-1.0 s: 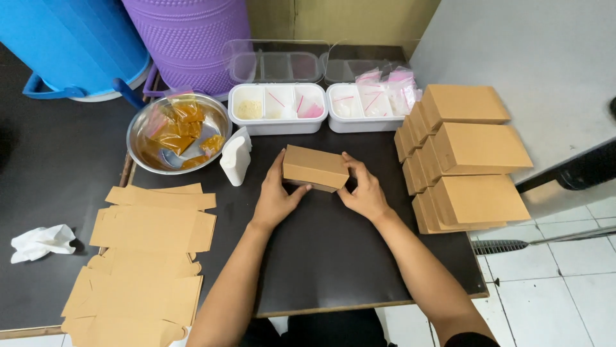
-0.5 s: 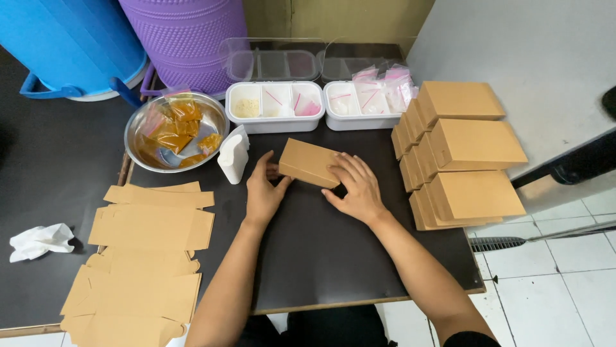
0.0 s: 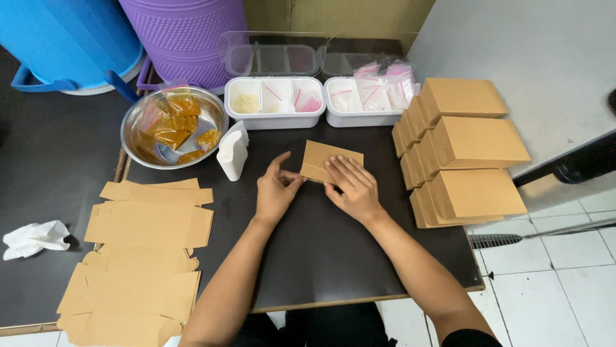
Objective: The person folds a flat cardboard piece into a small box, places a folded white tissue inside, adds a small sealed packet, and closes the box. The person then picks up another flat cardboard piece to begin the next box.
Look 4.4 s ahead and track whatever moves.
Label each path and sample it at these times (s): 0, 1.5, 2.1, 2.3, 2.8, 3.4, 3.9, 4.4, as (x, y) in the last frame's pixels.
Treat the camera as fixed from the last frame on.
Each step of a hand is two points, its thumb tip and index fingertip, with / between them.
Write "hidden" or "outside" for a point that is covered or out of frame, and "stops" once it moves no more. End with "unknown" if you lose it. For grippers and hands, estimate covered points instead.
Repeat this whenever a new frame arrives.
folded brown cardboard box: (331, 163) (328, 162) (328, 199) (361, 233) (504, 202) (498, 185) stops
left hand: (302, 180)/(288, 153) (304, 169)/(304, 162) (302, 223)/(295, 207) (335, 268)/(325, 247) (487, 233)/(467, 204) (478, 217)/(456, 189) (278, 265)/(270, 245) (182, 336)/(170, 292)
right hand: (325, 180)/(325, 164) (345, 167)/(362, 143) (351, 211)/(364, 190) (393, 255)/(404, 231) (540, 220)/(565, 210) (562, 229)/(580, 229) (284, 286)/(276, 267) (173, 329)/(153, 293)

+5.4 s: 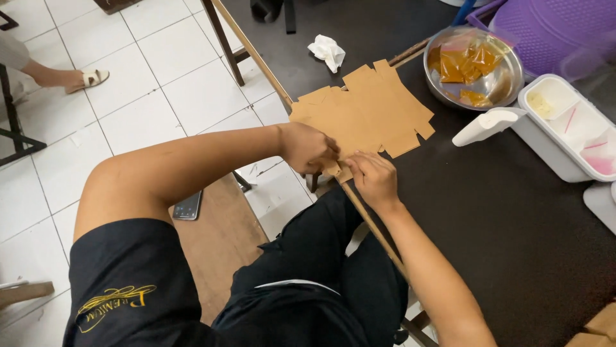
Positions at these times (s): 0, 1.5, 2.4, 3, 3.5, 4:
flat die-cut cardboard piece: (356, 120) (596, 212) (488, 251) (477, 247) (480, 246) (481, 236)
left hand: (320, 168)/(337, 158) (565, 143)/(597, 108) (515, 188)/(524, 187) (498, 206)/(504, 212) (489, 225)/(509, 206) (502, 212)/(520, 195)
right hand: (344, 162)/(345, 160) outside (561, 243)/(614, 237) (535, 234)/(526, 224) (491, 231)/(516, 209) (497, 221)/(520, 200)

